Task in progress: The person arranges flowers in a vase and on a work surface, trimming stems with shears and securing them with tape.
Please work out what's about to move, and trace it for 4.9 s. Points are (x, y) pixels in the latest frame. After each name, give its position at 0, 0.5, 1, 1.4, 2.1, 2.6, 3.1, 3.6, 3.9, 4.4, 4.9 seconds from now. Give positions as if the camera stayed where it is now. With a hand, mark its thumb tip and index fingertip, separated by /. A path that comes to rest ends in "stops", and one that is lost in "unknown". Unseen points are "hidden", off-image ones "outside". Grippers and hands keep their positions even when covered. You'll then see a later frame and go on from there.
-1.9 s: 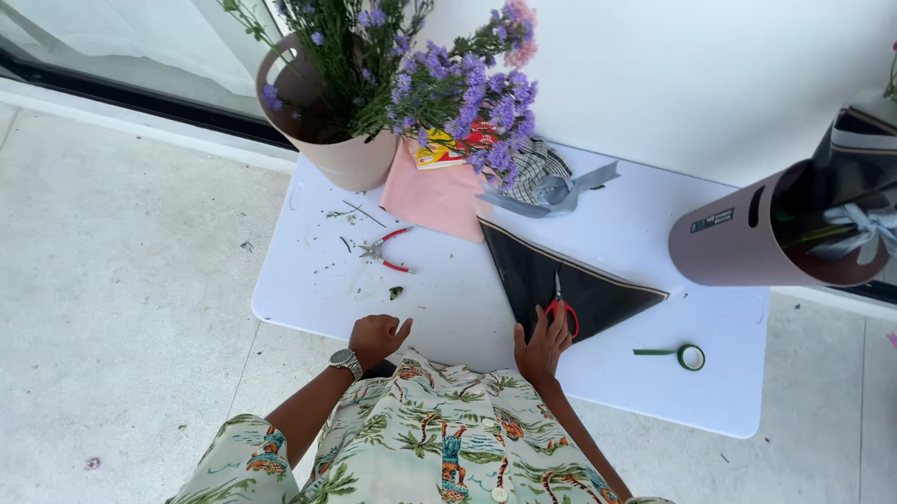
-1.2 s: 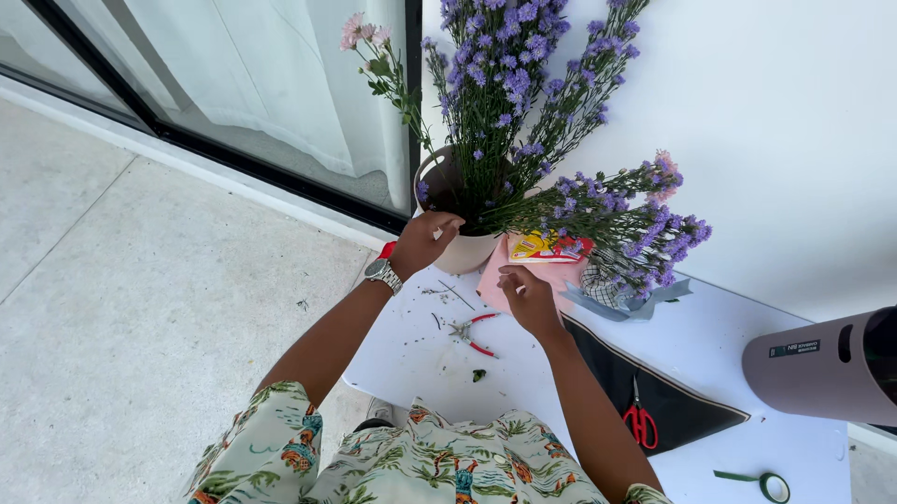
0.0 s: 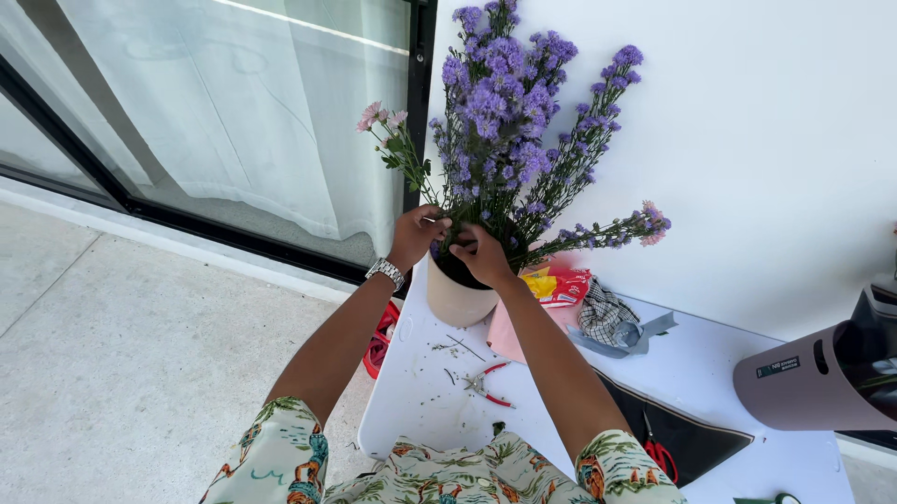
purple aster bunch: (479, 161) (490, 127) (438, 123) (408, 139) (362, 141) (315, 326) (333, 347) (361, 365) (386, 378) (393, 382) (374, 406)
left hand: (445, 217)/(443, 213) (457, 221)/(454, 216) (469, 231)/(439, 197) (441, 222)/(434, 226) (473, 263)/(476, 231) (428, 281)/(422, 270) (420, 303)/(416, 289) (422, 340)/(416, 333) (442, 355)/(425, 350) (432, 350)/(442, 343) (407, 376)/(416, 369)
right hand: (452, 244)/(463, 223) (471, 222)/(474, 224) (453, 249)/(448, 243) (452, 245)/(449, 234) (448, 240)/(455, 254) (435, 274)/(429, 259) (453, 301)/(452, 264) (454, 314)/(446, 302) (463, 317)/(454, 314) (464, 343)/(446, 326) (546, 318)/(538, 311)

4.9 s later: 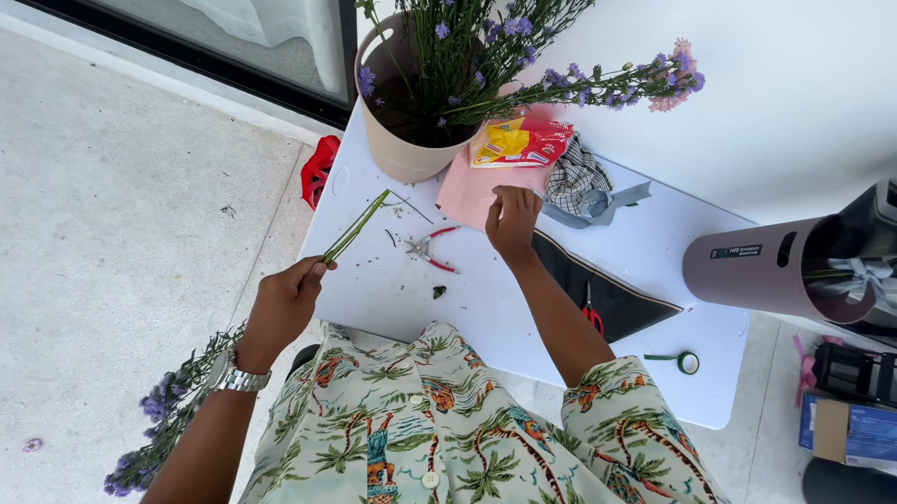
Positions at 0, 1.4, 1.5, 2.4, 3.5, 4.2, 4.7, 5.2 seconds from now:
purple aster bunch: (235, 343) (277, 291) (273, 287) (207, 291) (206, 291) (191, 327) (191, 342) (208, 339)
black and white checkered cloth: (576, 174) (504, 261) (448, 256) (464, 262) (429, 270) (599, 175) stops
red-handled pruning shears: (429, 249) (429, 249) (429, 249) (429, 249) (429, 249) (429, 249) (433, 252) (454, 261)
left hand: (316, 269)/(329, 258) (408, 253)/(413, 261) (403, 262)/(404, 271) (383, 273)/(381, 278) (391, 284)/(384, 279) (339, 282)/(331, 283) (337, 282)/(329, 287) (334, 285)/(326, 290)
right hand: (500, 199)/(491, 190) (553, 285)/(512, 242) (442, 276)/(455, 231) (474, 274)/(462, 222) (469, 289)/(453, 266) (517, 219)/(518, 204) (444, 270)/(437, 235) (454, 273)/(446, 267)

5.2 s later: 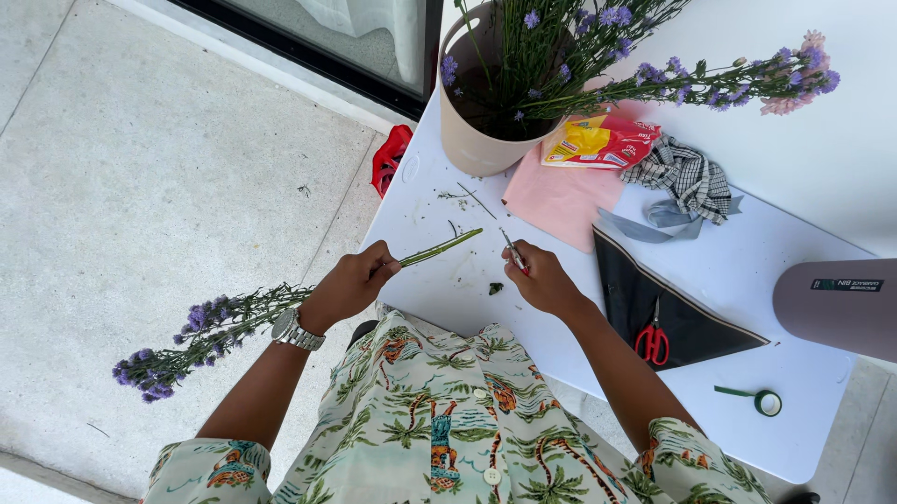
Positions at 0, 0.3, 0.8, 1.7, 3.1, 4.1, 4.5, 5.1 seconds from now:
purple aster bunch: (280, 301) (284, 304) (281, 308) (275, 311) (294, 294) (561, 280) (699, 296) (668, 294)
red-handled scissors: (653, 336) (653, 336) (653, 336) (653, 336) (653, 336) (653, 336) (665, 346) (690, 368)
left hand: (395, 264)/(387, 269) (398, 270)/(391, 277) (394, 275)/(389, 282) (394, 280)/(390, 287) (426, 268)/(420, 273) (633, 372)/(639, 375) (682, 364)/(655, 361) (642, 343)/(628, 319)
right hand: (512, 267)/(505, 260) (508, 267)/(513, 250) (505, 270)/(511, 252) (505, 276)/(514, 265) (451, 277)/(448, 251) (609, 391)/(609, 382) (643, 355)/(674, 346) (659, 371)/(688, 373)

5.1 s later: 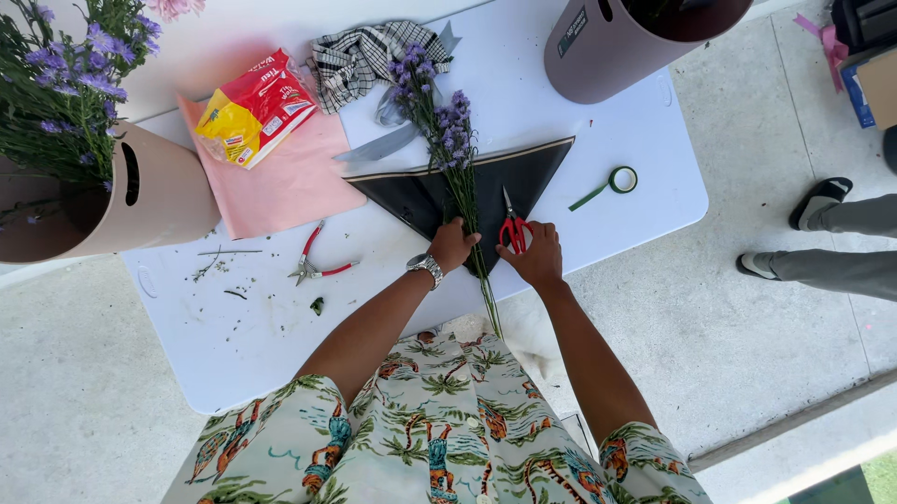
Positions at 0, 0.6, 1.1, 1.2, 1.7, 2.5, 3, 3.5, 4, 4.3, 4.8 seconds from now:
purple aster bunch: (457, 175) (427, 186) stops
pink chrysanthemum stem: (152, 48) (152, 48) (152, 48) (152, 48) (152, 48) (152, 48) (152, 48) (152, 48) (141, 48) (127, 61) (122, 63)
slender purple aster stem: (149, 32) (149, 32) (149, 32) (149, 32) (149, 32) (149, 32) (149, 32) (149, 32) (136, 36) (99, 46) outside
red-handled scissors: (513, 227) (533, 217) (556, 205) (553, 195) (534, 170) stops
left hand: (479, 230)/(460, 217) (379, 303)/(383, 298) (336, 323)/(344, 318) (310, 338)/(318, 331) (245, 443)/(250, 437) (205, 399)/(211, 404) (69, 347)/(80, 322) (67, 180)/(69, 147) (124, 150)/(120, 131) (104, 173)/(90, 162) outside
right hand: (499, 248)/(528, 225) (524, 220)/(533, 213) (533, 220)/(574, 208) (533, 210)/(570, 194) (518, 184)/(556, 163) (365, 315)/(361, 317) (154, 210)/(135, 212) (123, 150)/(122, 133) (112, 163)/(100, 138) (111, 170)/(87, 161) (77, 178)/(56, 179)

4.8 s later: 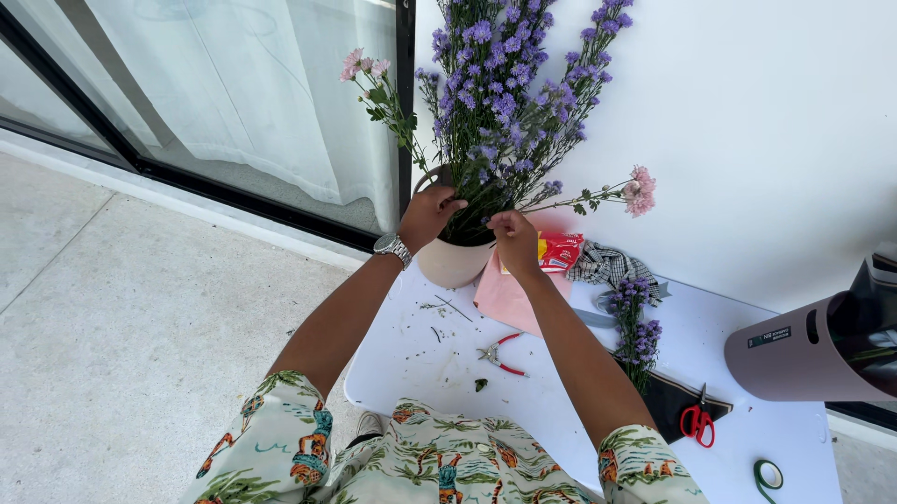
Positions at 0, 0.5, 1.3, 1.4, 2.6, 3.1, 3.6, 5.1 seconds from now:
pink chrysanthemum stem: (563, 203) (557, 208) (530, 148) (532, 140) (239, 231) (338, 314) (345, 363) (349, 324)
slender purple aster stem: (512, 147) (456, 119) (429, 133) (414, 121) (418, 125) hidden hidden hidden
black and white checkered cloth: (611, 265) (611, 265) (611, 265) (611, 265) (611, 265) (611, 265) (611, 265) (480, 286)
left hand: (462, 198)/(456, 190) (438, 178)/(426, 192) (427, 189)/(418, 187) (420, 190)/(409, 188) (428, 250)/(426, 252) (406, 294)/(410, 291) (403, 344)/(406, 343) (437, 315)/(444, 311)
right hand: (498, 226)/(491, 220) (506, 215)/(510, 219) (500, 163)/(492, 162) (499, 154)/(492, 151) (431, 235)/(421, 225) (427, 295)/(433, 263) (468, 349)/(464, 319) (516, 320)/(501, 310)

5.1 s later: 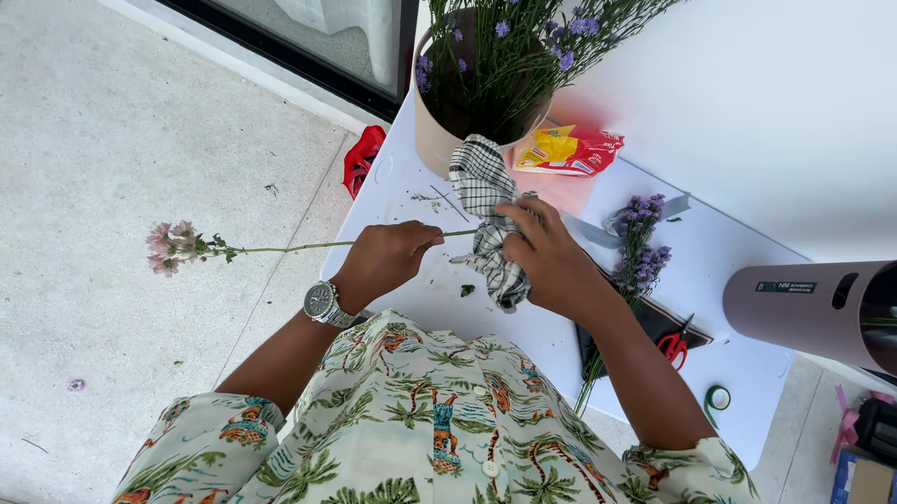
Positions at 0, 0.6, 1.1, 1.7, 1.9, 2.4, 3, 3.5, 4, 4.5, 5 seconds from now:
pink chrysanthemum stem: (322, 245) (299, 236) (276, 235) (250, 235) (258, 245) (235, 226) (274, 264) (345, 298) (332, 311) (288, 331) (281, 315)
black and white checkered cloth: (491, 217) (471, 260) (531, 241) (491, 221) (517, 219) (464, 257) (643, 153) (624, 171) stops
left hand: (432, 242)/(441, 238) (437, 248)/(441, 247) (407, 245)/(409, 247) (393, 240)/(401, 238) (388, 240)/(393, 239) (416, 251)/(418, 246) (398, 273)/(402, 273) (425, 300)/(428, 297) (418, 311)/(419, 307) (392, 303)/(393, 303) (389, 289)/(391, 289)
right hand: (526, 264)/(511, 255) (476, 276)/(465, 215) (548, 278)/(526, 182) (517, 219)/(530, 191) (541, 247)/(540, 200) (480, 267)/(463, 224) (645, 183)/(681, 134) (679, 373)/(676, 368) (657, 346)/(670, 351) (489, 290)/(498, 250) (491, 286)/(498, 269)

